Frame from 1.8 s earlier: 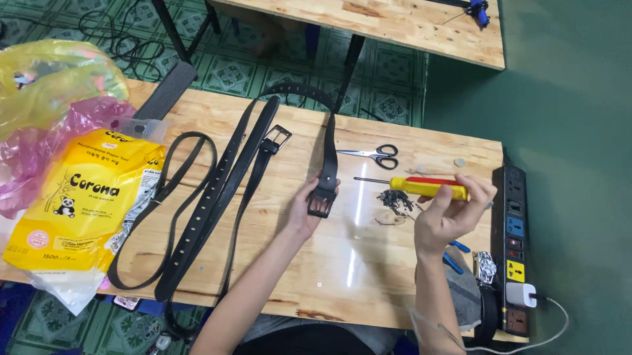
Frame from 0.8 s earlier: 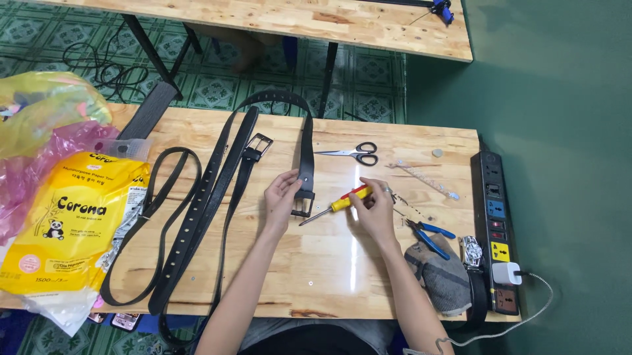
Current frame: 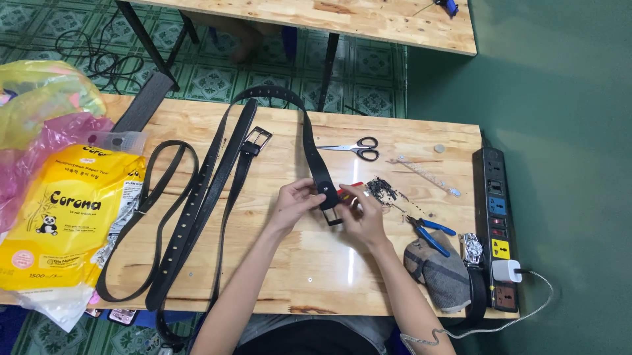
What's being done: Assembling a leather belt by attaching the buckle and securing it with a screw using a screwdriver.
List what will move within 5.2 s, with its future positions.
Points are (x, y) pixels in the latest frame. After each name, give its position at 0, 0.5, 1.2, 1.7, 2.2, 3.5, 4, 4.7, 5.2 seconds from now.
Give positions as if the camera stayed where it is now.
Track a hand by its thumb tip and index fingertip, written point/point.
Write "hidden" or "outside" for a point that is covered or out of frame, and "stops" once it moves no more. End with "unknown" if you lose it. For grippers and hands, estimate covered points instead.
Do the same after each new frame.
black leather belt with buckle: (312, 153) (311, 155) (310, 157) (297, 163) (281, 167) (276, 163) (276, 164) (279, 160) (283, 159)
left hand: (328, 199)/(323, 181) (325, 190)/(326, 186) (328, 197)/(326, 189) (332, 203)/(333, 193) (336, 217)/(333, 196) (340, 205)/(336, 189) (335, 204)/(330, 187) (336, 203)/(332, 182) (339, 206)/(337, 188)
right hand: (334, 207)/(338, 189) (331, 209)/(337, 184) (330, 204)/(342, 184) (330, 218)/(339, 201) (329, 220)/(335, 200) (371, 308)/(373, 299) unknown

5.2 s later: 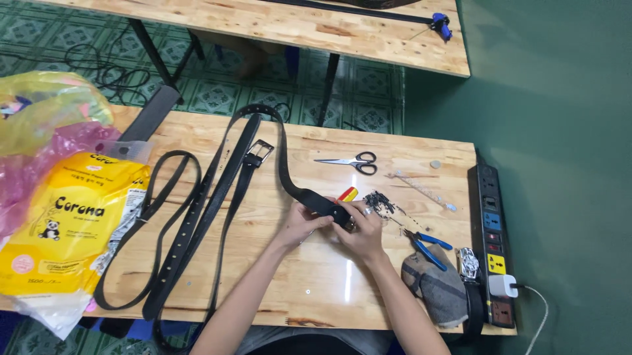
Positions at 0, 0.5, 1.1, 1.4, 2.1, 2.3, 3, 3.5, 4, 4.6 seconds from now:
left hand: (337, 219)/(335, 201) (338, 220)/(337, 201) (332, 209)/(331, 200) (333, 209)/(334, 200) (335, 206)/(333, 201) (336, 206)/(334, 202) (330, 203)/(331, 201) (330, 208)/(330, 204) stops

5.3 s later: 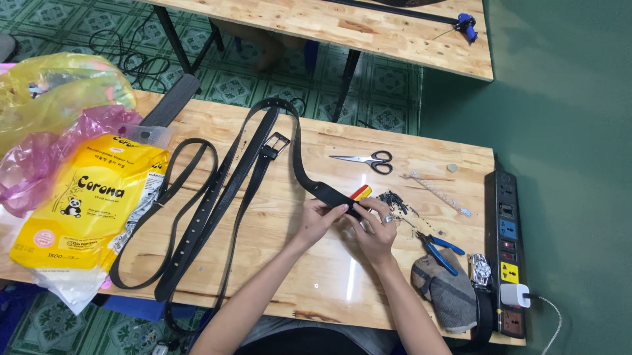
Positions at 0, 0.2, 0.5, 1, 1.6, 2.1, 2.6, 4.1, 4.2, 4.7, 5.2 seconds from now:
black leather belt with buckle: (298, 168) (298, 169) (299, 169) (298, 169) (302, 166) (306, 164) (335, 167) (337, 166) (337, 165) (321, 156) (325, 160)
yellow and red screwdriver: (359, 194) (359, 194) (359, 194) (359, 194) (359, 194) (359, 194) (359, 194) (359, 194) (359, 194) (345, 211) (347, 212)
left hand: (345, 208)/(346, 209) (347, 209)/(347, 209) (350, 209)/(349, 206) (347, 206)/(347, 203) (346, 209)/(343, 198) (347, 208)/(344, 194) (348, 213)/(342, 187) (337, 197)/(341, 189) (339, 197)/(344, 189) (315, 180)/(323, 178) (315, 180)/(322, 179)
right hand: (346, 212)/(354, 205) (349, 211)/(353, 205) (355, 209)/(354, 205) (349, 213)/(359, 199) (348, 212)/(360, 198) (347, 212)/(358, 199) (351, 217)/(350, 211) (348, 216)/(351, 204) (348, 216)/(351, 204) (353, 211)/(343, 205) (348, 214)/(342, 215)

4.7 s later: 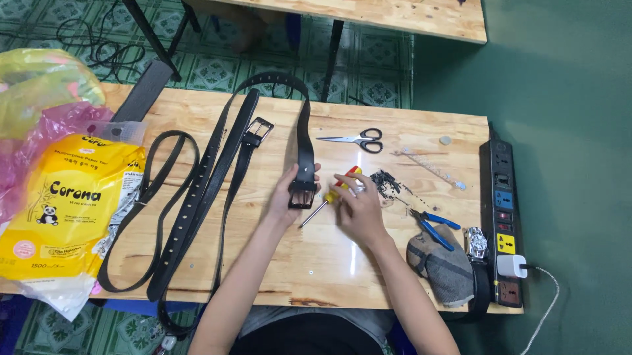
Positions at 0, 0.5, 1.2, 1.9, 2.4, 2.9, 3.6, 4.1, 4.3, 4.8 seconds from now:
black leather belt with buckle: (304, 140) (309, 144) (295, 135) (302, 137) (303, 136) (306, 138) (302, 138) (300, 130) stops
left hand: (299, 166)/(308, 163) (299, 166)/(307, 164) (283, 159)/(291, 159) (286, 161)/(289, 168) (285, 163)/(290, 165) (290, 167)/(291, 163) (292, 169)/(291, 165) (294, 169)/(291, 171) (286, 164)/(286, 171) (285, 163)/(282, 172)
right hand: (340, 196)/(329, 191) (336, 199)/(329, 201) (343, 197)/(343, 186) (330, 200)/(334, 195) (330, 201)/(333, 194) (331, 201)/(333, 194) (331, 202)/(333, 196) (329, 205)/(334, 195) (336, 207)/(336, 194) (345, 194)/(355, 185)

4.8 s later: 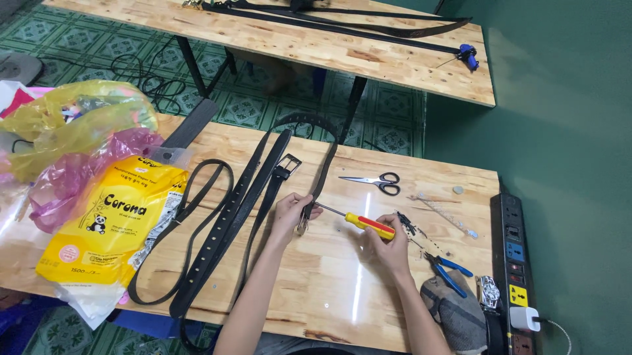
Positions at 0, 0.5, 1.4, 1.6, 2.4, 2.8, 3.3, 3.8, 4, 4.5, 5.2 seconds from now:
right hand: (366, 229)/(377, 221) (383, 222)/(375, 224) (382, 222)/(380, 214) (376, 225)/(382, 213) (374, 226)/(379, 213) (384, 223)/(388, 210) (387, 220)/(381, 216) (380, 224)/(383, 213) (384, 221)/(382, 214) (384, 222)/(383, 215) (380, 226)/(387, 209)

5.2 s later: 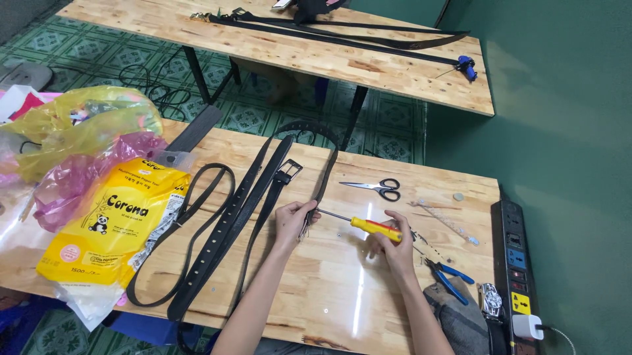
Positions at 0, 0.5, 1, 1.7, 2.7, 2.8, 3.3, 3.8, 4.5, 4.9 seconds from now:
black leather belt with buckle: (328, 171) (328, 174) (329, 170) (328, 174) (326, 175) (326, 175) (328, 176) (329, 177) (329, 179) (339, 189)
yellow and red screwdriver: (359, 223) (359, 226) (357, 225) (359, 226) (375, 219) (388, 211) (382, 218) (370, 226) (383, 227) (385, 216)
left hand: (317, 202)/(313, 208) (319, 203)/(315, 209) (319, 203)/(315, 208) (322, 208)/(316, 210) (314, 203)/(312, 204) (313, 203)/(311, 203) (320, 205)/(316, 205) (317, 206)/(317, 203) (320, 210)/(324, 207) (340, 230)/(344, 227)
right hand: (380, 230)/(387, 213) (383, 224)/(384, 215) (379, 231)/(385, 213) (388, 222)/(381, 221) (394, 231)/(394, 222) (398, 228)/(397, 218) (376, 229)/(381, 224) (367, 238)/(375, 228) (379, 243)/(389, 226) (372, 236)/(378, 223)

